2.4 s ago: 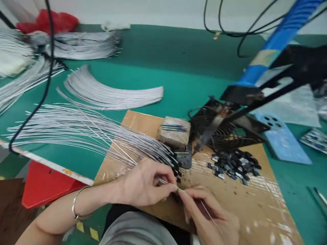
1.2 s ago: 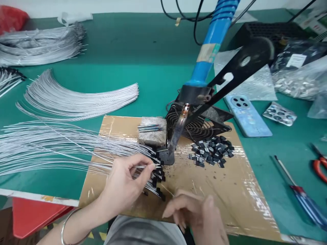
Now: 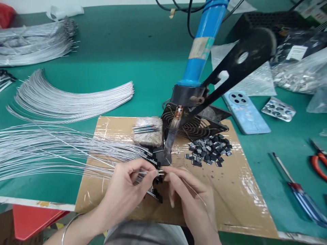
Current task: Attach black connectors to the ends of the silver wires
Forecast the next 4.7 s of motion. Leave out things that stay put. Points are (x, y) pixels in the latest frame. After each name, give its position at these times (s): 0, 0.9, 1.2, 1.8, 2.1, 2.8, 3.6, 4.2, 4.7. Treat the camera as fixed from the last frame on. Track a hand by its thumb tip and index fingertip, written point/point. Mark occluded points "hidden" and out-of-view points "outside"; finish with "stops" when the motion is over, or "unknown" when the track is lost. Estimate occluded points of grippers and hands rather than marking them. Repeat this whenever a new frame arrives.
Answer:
left hand: (156, 171)/(156, 178) (157, 176)/(154, 186) (153, 173)/(153, 182) (153, 172)/(153, 182) (153, 171)/(153, 182) (152, 170)/(154, 181) (153, 169)/(157, 178) (154, 172)/(157, 180) (155, 175)/(158, 184)
right hand: (171, 173)/(164, 170) (164, 177)/(158, 181) (166, 174)/(159, 176) (164, 172)/(159, 175) (163, 172)/(158, 176) (165, 169)/(159, 175) (162, 173)/(158, 172) (165, 174)/(160, 176) (166, 177)/(164, 183)

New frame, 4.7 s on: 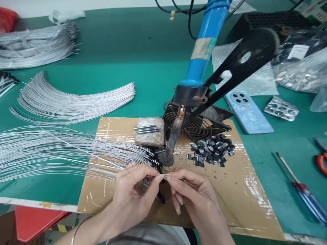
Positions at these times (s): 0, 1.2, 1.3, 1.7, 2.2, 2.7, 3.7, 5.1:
thin solder wire: (199, 190) (200, 189) (201, 195) (215, 188) (217, 189) (208, 184) (191, 185) (191, 186)
small black connector: hidden hidden hidden (193, 159) (186, 163) (180, 170) (162, 179) (163, 177)
left hand: (157, 175)/(161, 184) (154, 170)/(158, 180) (155, 170)/(157, 179) (155, 170)/(158, 172) (155, 168)/(159, 175) (156, 168)/(159, 171) (157, 171)/(158, 176) (161, 173)/(160, 181)
right hand: (169, 177)/(166, 183) (166, 175)/(159, 174) (172, 172)/(163, 171) (189, 155)/(191, 158) (184, 162)/(187, 163) (179, 166)/(181, 169) (165, 172)/(164, 176) (167, 176)/(165, 175)

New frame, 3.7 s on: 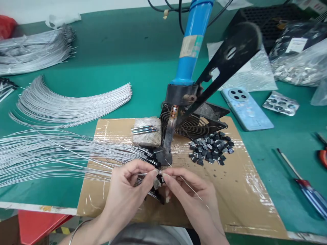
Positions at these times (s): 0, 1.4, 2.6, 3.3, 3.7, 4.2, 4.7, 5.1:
left hand: (155, 172)/(156, 177) (159, 174)/(158, 181) stops

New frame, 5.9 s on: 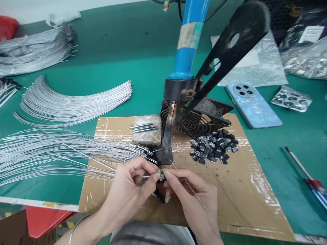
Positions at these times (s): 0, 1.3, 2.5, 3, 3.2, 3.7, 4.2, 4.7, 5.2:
thin solder wire: (190, 186) (192, 195) (194, 186) (194, 187) stops
small black connector: (162, 177) (162, 166) (164, 155) stops
left hand: (159, 174)/(155, 180) (159, 164)/(156, 171) (159, 156)/(158, 162) stops
right hand: (165, 172)/(164, 175) (178, 178)/(184, 196) (179, 168)/(184, 184) (180, 168)/(185, 185) (180, 167)/(185, 186) (179, 167)/(186, 186) (179, 168)/(184, 185) (176, 170)/(181, 185) (179, 169)/(184, 185)

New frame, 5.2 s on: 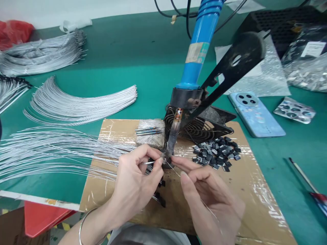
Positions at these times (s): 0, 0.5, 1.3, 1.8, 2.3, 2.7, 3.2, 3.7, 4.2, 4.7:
right hand: (182, 172)/(186, 189) (180, 173)/(185, 190) (182, 173)/(185, 191) (179, 174)/(183, 188) (180, 173)/(184, 188) (180, 174)/(184, 190) (177, 175)/(181, 187) stops

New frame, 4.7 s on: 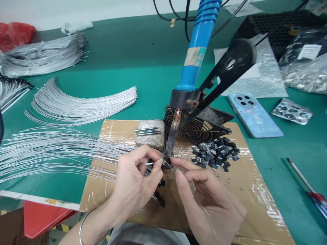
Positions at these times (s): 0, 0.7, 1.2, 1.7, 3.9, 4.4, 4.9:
thin solder wire: (194, 192) (194, 192) (194, 193) (194, 192) hidden (267, 189) (269, 194)
pair of silver wires: hidden hidden hidden hidden hidden (63, 126) (51, 124)
left hand: (162, 163)/(160, 169) (161, 163)/(160, 167) (161, 164)/(161, 170) (161, 164)/(160, 168) (121, 136)/(125, 134) (113, 110)/(112, 114) (102, 117)/(97, 122)

